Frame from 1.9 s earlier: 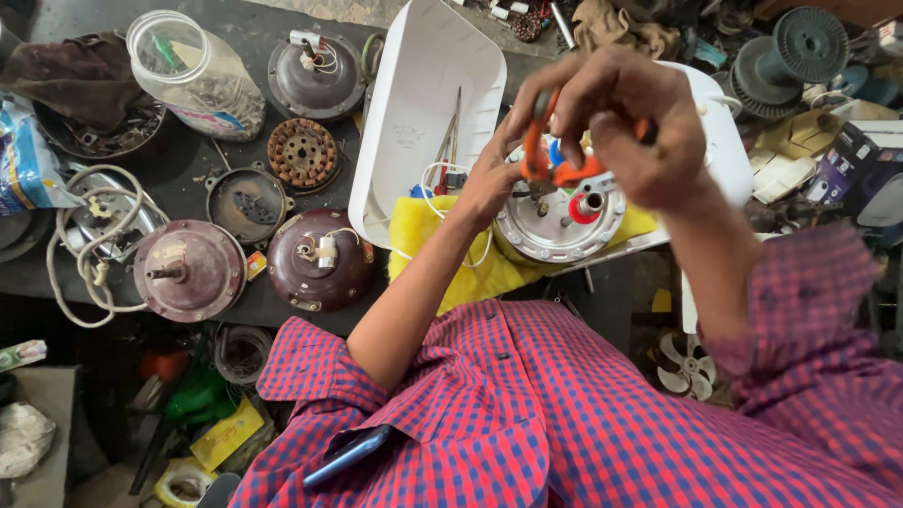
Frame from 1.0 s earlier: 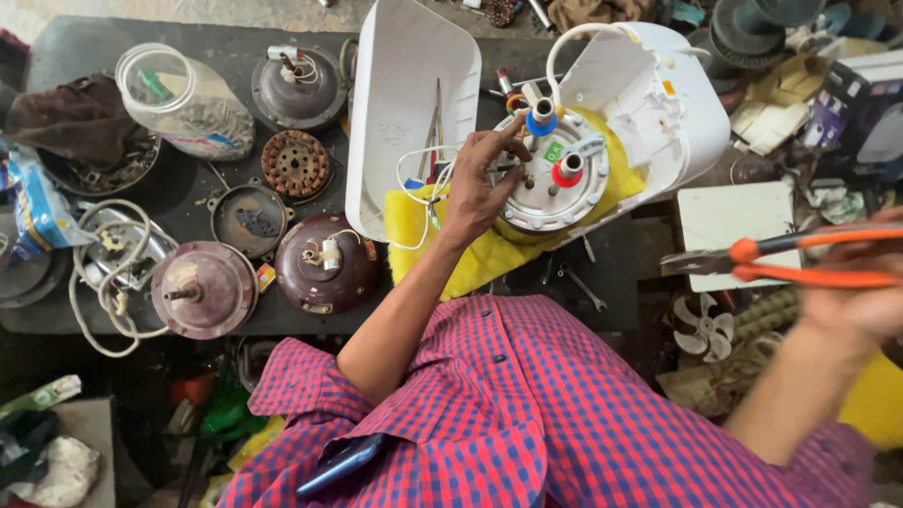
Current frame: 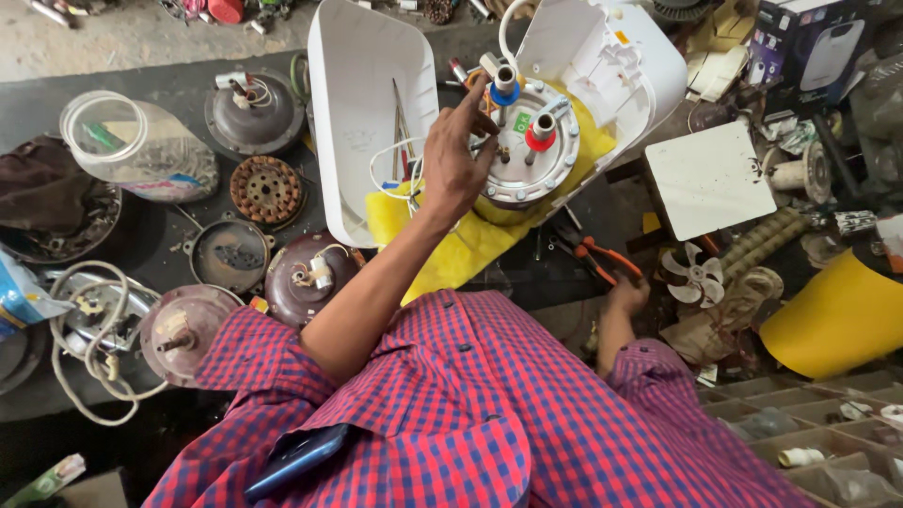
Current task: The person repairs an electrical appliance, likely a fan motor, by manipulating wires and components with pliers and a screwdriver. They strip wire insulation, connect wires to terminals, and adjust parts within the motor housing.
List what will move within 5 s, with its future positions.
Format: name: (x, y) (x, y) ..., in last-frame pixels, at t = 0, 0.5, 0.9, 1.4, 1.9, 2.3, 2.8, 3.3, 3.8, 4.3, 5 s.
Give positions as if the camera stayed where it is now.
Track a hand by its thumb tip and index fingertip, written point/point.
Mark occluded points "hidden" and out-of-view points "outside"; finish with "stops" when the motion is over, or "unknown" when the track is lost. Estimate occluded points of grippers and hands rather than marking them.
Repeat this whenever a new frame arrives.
looped white wires: (398, 172) (392, 180) (386, 184) (385, 183) (387, 172) (392, 172) (398, 176) (414, 182) (418, 186) (416, 195) (416, 197)
left hand: (492, 145)/(483, 74) (488, 136)/(458, 63) (488, 138)/(452, 65) (483, 143)/(457, 68) (484, 140)/(471, 69) (489, 129)/(459, 50) (487, 143)/(467, 65) (510, 145)/(470, 77) (504, 142)/(462, 76) (508, 133)/(458, 70) (505, 142)/(454, 81)
right hand: (623, 256)/(636, 250) (609, 263)/(637, 260) (618, 263)/(639, 248) (608, 246)/(614, 231) (601, 236)/(605, 221) (599, 234)/(599, 219) (610, 243)/(613, 230) (633, 198)/(627, 180) (625, 206)/(620, 192) (615, 209)/(609, 195) (611, 198)/(592, 186)

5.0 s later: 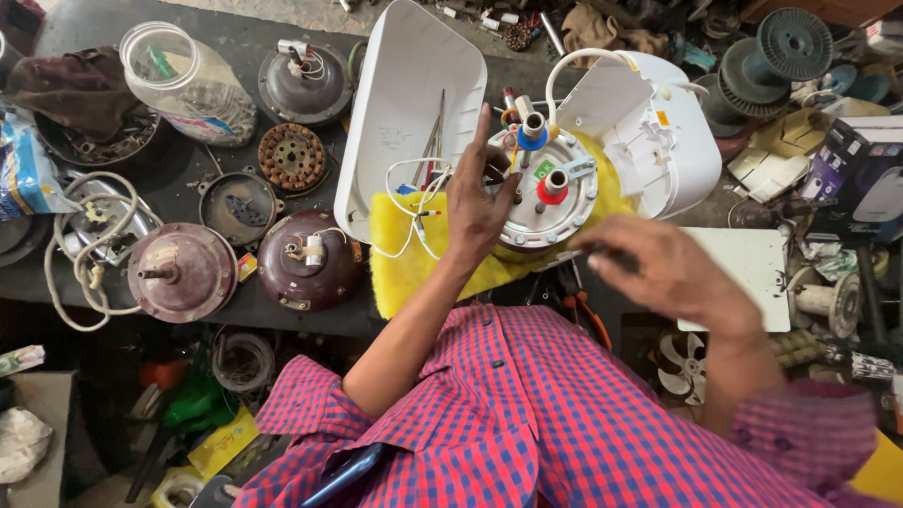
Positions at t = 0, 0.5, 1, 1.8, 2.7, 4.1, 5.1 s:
small metal hand tool: (576, 255) (523, 152) hidden hidden hidden hidden hidden
left hand: (515, 180)/(479, 109) (516, 181)/(469, 114) (505, 190)/(461, 124) (501, 199)/(444, 118) (495, 200)/(442, 118) (496, 200)/(443, 121) (505, 201)/(450, 116)
right hand: (593, 263)/(580, 246) (545, 152)/(537, 131) (512, 179)/(522, 165) (521, 185)/(531, 173) (500, 190)/(514, 178) (506, 184)/(519, 174) (501, 194)/(516, 184)

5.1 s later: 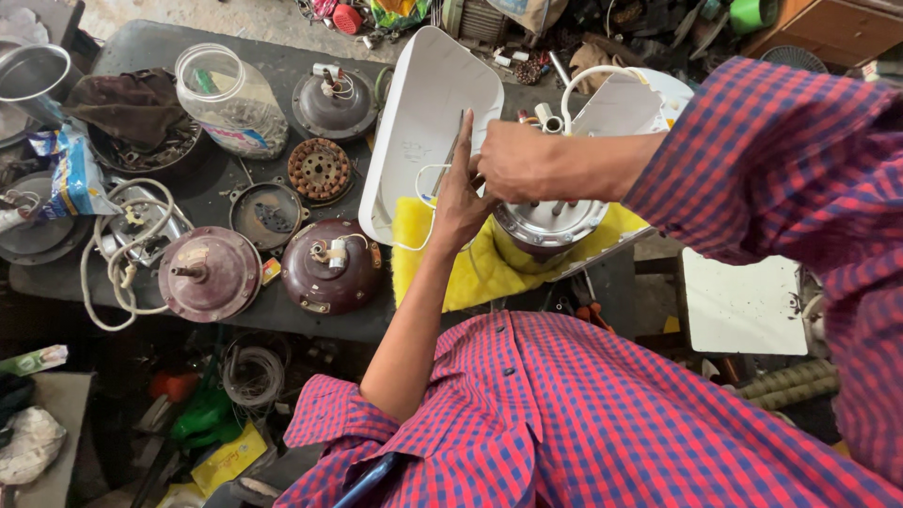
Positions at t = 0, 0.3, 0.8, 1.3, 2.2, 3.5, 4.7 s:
orange-handled pliers: (587, 309) (587, 309) (587, 309) (587, 309) (587, 309) (598, 295) (493, 76)
left hand: (509, 191)/(461, 111) (503, 189)/(459, 110) (503, 189)/(461, 111) (503, 187)/(462, 109) (512, 182)/(465, 110) (511, 191)/(501, 123) (507, 189)/(504, 123)
right hand: (506, 187)/(520, 179) (525, 182)/(529, 170) (513, 185)/(525, 176) (517, 183)/(526, 174) (508, 160)/(512, 145) (591, 313)/(620, 297) (573, 106)/(591, 4)

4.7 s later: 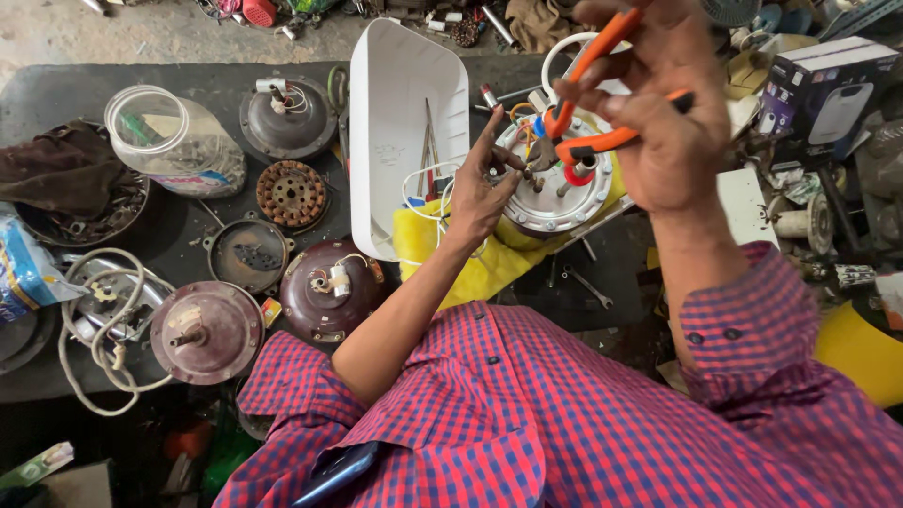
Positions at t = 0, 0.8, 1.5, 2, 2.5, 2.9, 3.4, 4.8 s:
orange-handled pliers: (581, 116) (566, 120) (562, 121) (560, 122) (556, 124) (569, 118) hidden (571, 116)
left hand: (513, 178)/(497, 108) (515, 180)/(498, 107) (516, 179)/(500, 107) (518, 181)/(502, 108) (519, 181)/(502, 110) (524, 182)/(508, 109) (533, 179)/(517, 107) (520, 175)/(501, 104)
right hand: (625, 104)/outside (575, 105)/(579, 15) (572, 118)/(568, 24) (571, 121)/(545, 57) (586, 117)/(529, 75) (629, 53)/(601, 55) unknown

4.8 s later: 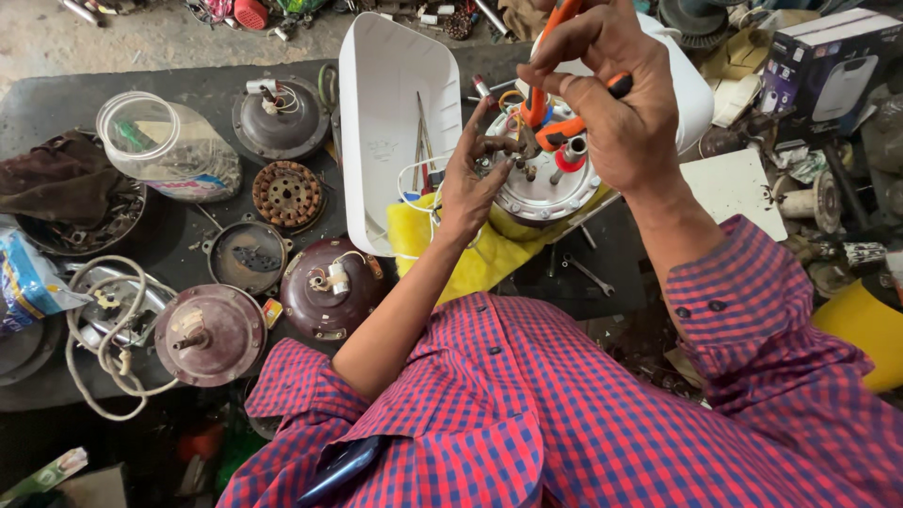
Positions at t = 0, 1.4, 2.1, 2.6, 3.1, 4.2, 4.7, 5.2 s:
orange-handled pliers: (550, 106) (555, 109) (542, 129) (545, 123) (591, 110) (549, 121) (519, 124) (492, 107)
looped white wires: (423, 198) (426, 204) (427, 203) (424, 203) (432, 207) (436, 206) (439, 211) (427, 202)
left hand: (509, 168)/(486, 97) (517, 173)/(496, 105) (518, 173)/(493, 107) (514, 177)/(494, 107) (530, 170)/(495, 102) (538, 180)/(505, 108) (528, 169)/(526, 119) (516, 158)/(520, 124)
right hand: (567, 80)/(547, 69) (577, 94)/(543, 66) (557, 89)/(537, 78) (568, 87)/(541, 65) (646, 71)/(634, 16) (574, 85)/(568, 86) (518, 91)/(512, 82) (462, 111)/outside

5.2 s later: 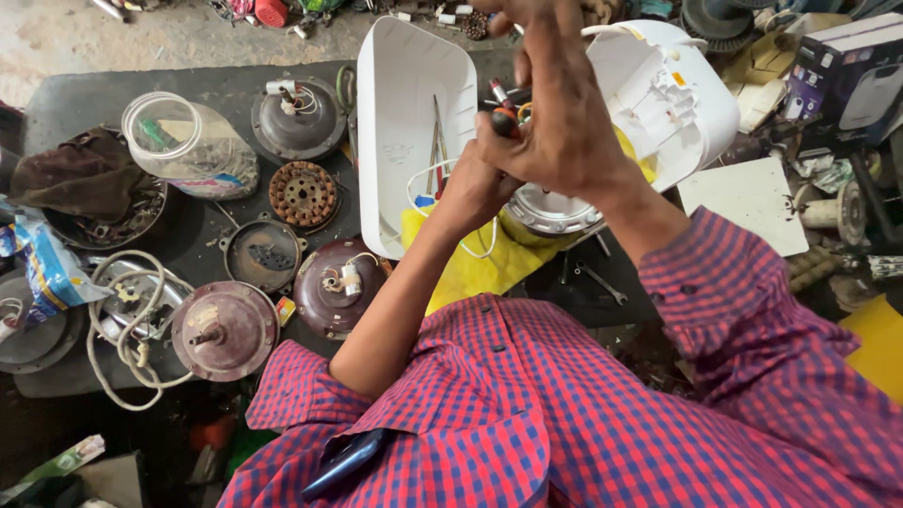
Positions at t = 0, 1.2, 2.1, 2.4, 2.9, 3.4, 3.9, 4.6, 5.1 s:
orange-handled pliers: (508, 119) (545, 102) (802, 257) (680, 294) (611, 274) stops
looped white wires: (440, 209) (437, 206) (450, 222) (484, 227) (484, 227) (484, 227) (484, 227) (454, 218) (452, 217)
left hand: (531, 166)/(537, 133) (533, 175)/(534, 149) (543, 165)/(535, 114) (497, 153)/(491, 119) (469, 169)/(463, 142) (439, 150)/(442, 125) (496, 154)/(490, 115) (549, 188)/(538, 117) (546, 191)/(538, 119)
right hand: (478, 122)/(491, 13) (531, 133)/(535, 2) outside (763, 285)/(744, 287) (649, 265)/(656, 254) (650, 289)/(658, 267) (676, 262)/(669, 244) (576, 191)/(581, 158) (580, 188)/(567, 156)

